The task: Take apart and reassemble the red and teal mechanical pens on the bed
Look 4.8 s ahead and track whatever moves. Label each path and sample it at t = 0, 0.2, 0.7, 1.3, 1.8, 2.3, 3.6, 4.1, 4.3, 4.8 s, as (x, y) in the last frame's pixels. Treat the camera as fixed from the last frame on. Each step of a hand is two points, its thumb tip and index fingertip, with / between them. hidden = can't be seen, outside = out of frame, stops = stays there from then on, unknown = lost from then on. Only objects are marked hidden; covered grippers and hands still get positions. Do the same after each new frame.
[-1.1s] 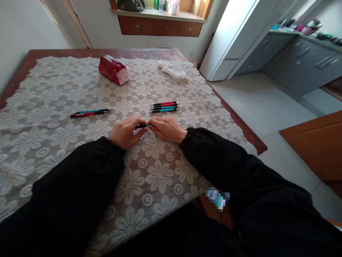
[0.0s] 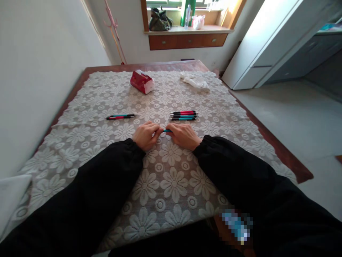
teal pen with black ends: (167, 131) (166, 130) (168, 130) hidden hidden (183, 126) hidden (176, 131) (177, 130) (178, 129)
black pen grip and tip section: (162, 131) (159, 131) (161, 130) (162, 129) (156, 126) (151, 122) hidden hidden hidden hidden
thin white pen refill: hidden hidden hidden hidden hidden (171, 123) (172, 136) stops
left hand: (162, 131)/(161, 134) (163, 132)/(162, 133) (164, 131)/(164, 127) (159, 128)/(162, 130) (153, 125)/(156, 127) (150, 120)/(152, 122) (163, 140)/(162, 136) (160, 139)/(162, 138) (160, 136)/(161, 137) (159, 135)/(160, 135)
right hand: (167, 133)/(167, 131) (166, 134)/(167, 132) (168, 131)/(167, 128) (170, 130)/(169, 130) (175, 125)/(173, 126) (177, 123)/(176, 125) (181, 131)/(175, 131) (179, 130)/(174, 130) (179, 129)/(176, 131) (182, 131)/(175, 132)

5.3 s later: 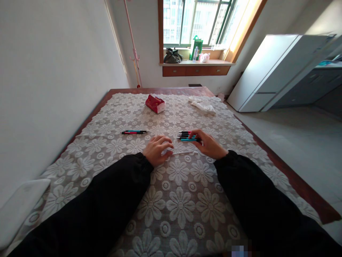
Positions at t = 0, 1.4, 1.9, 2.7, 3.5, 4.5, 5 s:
teal pen with black ends: (190, 140) (200, 146) (196, 147) (192, 148) hidden hidden hidden
thin white pen refill: (182, 153) (182, 153) (182, 153) (182, 153) (182, 153) (178, 147) (178, 147)
left hand: (172, 152)/(173, 149) (165, 152)/(171, 150) (170, 149)/(171, 150) (172, 150)/(173, 149) (172, 151)/(172, 150) (171, 148)/(170, 146) (171, 148)/(171, 146)
right hand: (192, 142)/(189, 136) (197, 141)/(197, 143) (194, 147)/(187, 145) (186, 151)/(187, 150) (185, 152)/(184, 153) (186, 148)/(180, 148) (186, 148)/(180, 147)

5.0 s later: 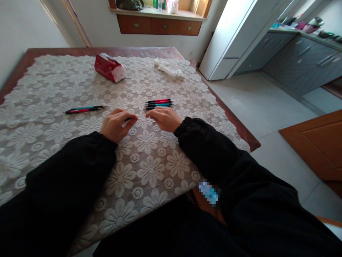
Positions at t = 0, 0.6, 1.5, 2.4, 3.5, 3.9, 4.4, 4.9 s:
teal pen with black ends: hidden hidden hidden hidden (175, 119) (152, 123) (155, 120) (158, 118)
black pen grip and tip section: (128, 120) (127, 120) hidden (129, 118) (137, 123) (136, 122) (131, 119) (131, 121)
right hand: (152, 117)/(146, 119) (152, 118)/(146, 119) (150, 118)/(145, 119) (149, 123)/(142, 123) (147, 122)/(143, 123) (142, 130)/(145, 121) (154, 117)/(152, 119) (155, 122)/(154, 120)

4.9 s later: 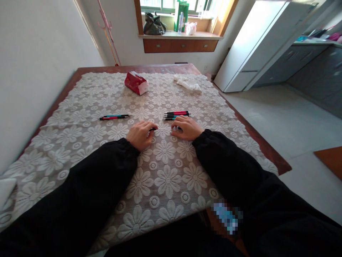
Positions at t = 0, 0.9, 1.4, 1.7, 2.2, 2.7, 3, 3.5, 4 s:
teal pen with black ends: (177, 128) (176, 129) (178, 127) (179, 127) (179, 128) (179, 125) (178, 123) (178, 118) (176, 119)
left hand: (153, 132)/(157, 130) (154, 131)/(160, 130) (152, 135)/(167, 128) (148, 135)/(168, 129) (148, 135)/(166, 128) (149, 134)/(166, 127) (150, 134)/(166, 127) (147, 134)/(165, 126) (146, 134)/(164, 125)
right hand: (173, 132)/(172, 130) (169, 130)/(171, 131) (169, 127)/(171, 128) (168, 128)/(170, 128) (169, 131)/(170, 126) (176, 127)/(175, 129) (175, 122)/(173, 125) (185, 110)/(186, 113) (183, 111)/(185, 113)

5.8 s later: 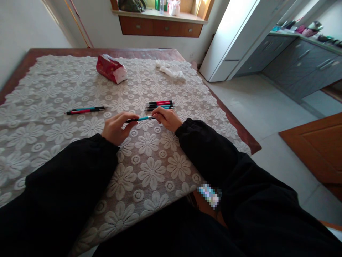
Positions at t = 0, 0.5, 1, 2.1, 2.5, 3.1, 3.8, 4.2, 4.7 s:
right hand: (154, 115)/(153, 117) (151, 119)/(151, 117) (152, 119)/(152, 120) (152, 119)/(153, 122) (150, 123)/(151, 122) (152, 119)/(152, 120) (151, 120)/(152, 121) (151, 121)/(152, 122) (153, 118)/(154, 119)

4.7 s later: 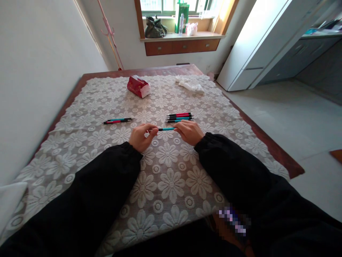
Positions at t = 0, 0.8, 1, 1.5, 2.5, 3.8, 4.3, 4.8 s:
teal pen with black ends: (167, 129) (171, 128) (170, 128) (169, 122) (172, 130) (179, 122) stops
black pen grip and tip section: (160, 129) (162, 129) (162, 130) (159, 125) (163, 131) (171, 122) stops
red pen with black ends: (115, 122) (115, 122) (115, 122) (115, 122) (115, 122) (124, 115) (163, 127) (166, 132)
left hand: (157, 129)/(157, 131) (158, 131)/(159, 131) (157, 130)/(158, 137) (155, 128)/(156, 129) (158, 133)/(159, 130) (126, 115)/(128, 114) (155, 125)/(151, 124) (157, 130)/(153, 139)
right hand: (174, 129)/(174, 130) (177, 127)/(179, 132) (176, 127)/(177, 129) (185, 117)/(175, 117) (180, 130)/(180, 130) (185, 121)/(185, 122) (171, 135)/(169, 127) (174, 131)/(176, 134)

